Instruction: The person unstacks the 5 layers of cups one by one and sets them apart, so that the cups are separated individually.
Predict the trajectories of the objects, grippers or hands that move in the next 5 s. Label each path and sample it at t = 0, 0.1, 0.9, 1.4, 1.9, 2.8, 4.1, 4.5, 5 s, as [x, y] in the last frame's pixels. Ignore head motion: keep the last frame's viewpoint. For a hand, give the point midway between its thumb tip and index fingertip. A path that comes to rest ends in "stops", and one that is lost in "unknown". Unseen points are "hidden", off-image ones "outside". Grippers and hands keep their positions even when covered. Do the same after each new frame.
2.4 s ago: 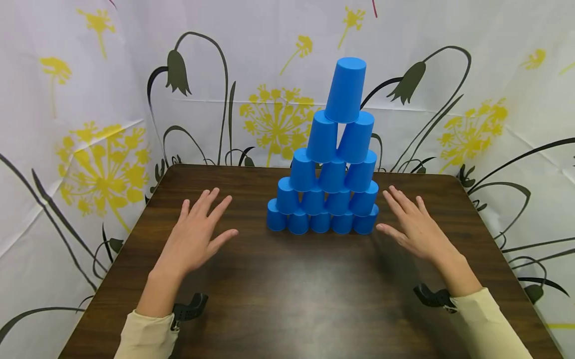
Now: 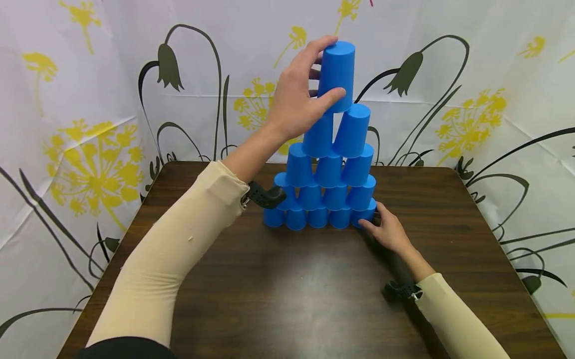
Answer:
blue plastic cup: [337, 77] [331, 75] [158, 165] [146, 202] [147, 205] [157, 203] stops
blue plastic cup: [318, 137] [318, 137] [318, 137] [318, 137] [318, 137] [318, 137] [319, 130] [320, 130] [270, 134]
left hand: [328, 68] [321, 65] [147, 156] [134, 195] [135, 199] [139, 171] [311, 126] [312, 126] [259, 133]

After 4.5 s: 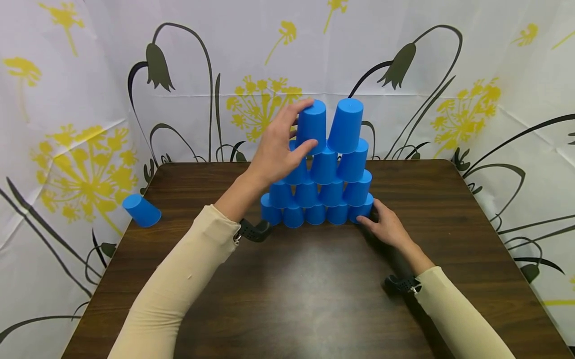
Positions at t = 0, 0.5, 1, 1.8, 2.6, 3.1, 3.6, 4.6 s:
blue plastic cup: [312, 127] [260, 133] [174, 179] [166, 209] [166, 211] [166, 211] [167, 212] [166, 207]
left hand: [305, 123] [251, 131] [165, 173] [156, 203] [155, 205] [154, 206] [150, 199] [272, 143]

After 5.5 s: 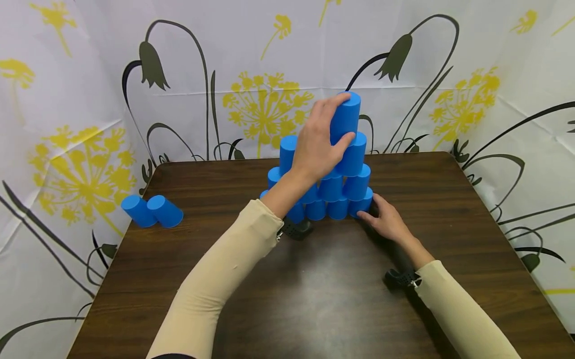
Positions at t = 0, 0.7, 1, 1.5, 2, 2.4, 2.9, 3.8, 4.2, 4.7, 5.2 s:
blue plastic cup: [346, 118] [272, 116] [202, 160] [188, 205] stops
left hand: [341, 114] [265, 116] [195, 155] [180, 200] [181, 204] [180, 204] [177, 204] [234, 168] [271, 154] [283, 151] [278, 151]

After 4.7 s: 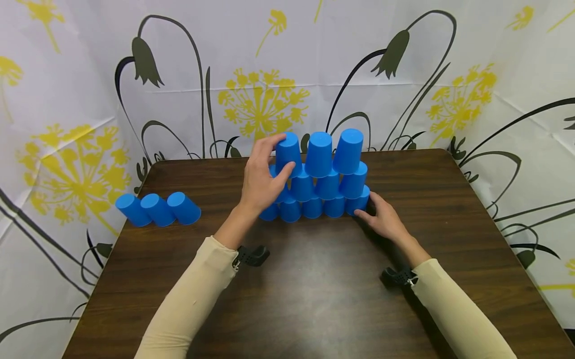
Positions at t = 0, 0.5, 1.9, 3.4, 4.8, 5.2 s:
blue plastic cup: [288, 155] [285, 155] [212, 204] stops
blue plastic cup: [319, 155] [319, 155] [319, 155] [319, 155] [317, 153] [288, 147]
left hand: [279, 149] [274, 149] [202, 201] [252, 173] [310, 150] [278, 145]

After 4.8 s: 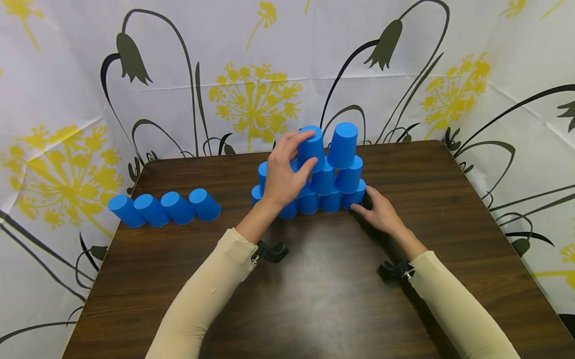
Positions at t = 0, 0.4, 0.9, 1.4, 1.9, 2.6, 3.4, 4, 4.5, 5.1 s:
blue plastic cup: [312, 149] [281, 143] [227, 169] [229, 198] stops
left hand: [303, 146] [271, 141] [218, 165] [222, 194] [222, 198] [219, 198] [259, 168] [334, 147] [339, 144] [329, 145]

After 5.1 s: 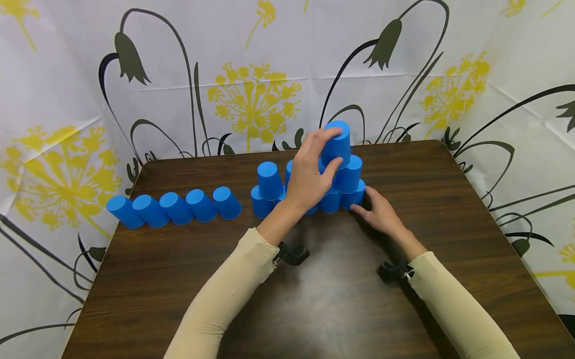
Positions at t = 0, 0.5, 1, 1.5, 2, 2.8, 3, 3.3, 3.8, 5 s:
blue plastic cup: [337, 145] [249, 179] [114, 228] [117, 236] stops
left hand: [329, 145] [239, 181] [103, 220] [104, 229] [105, 231] [110, 214] [158, 202] [223, 191] [259, 176] [256, 176]

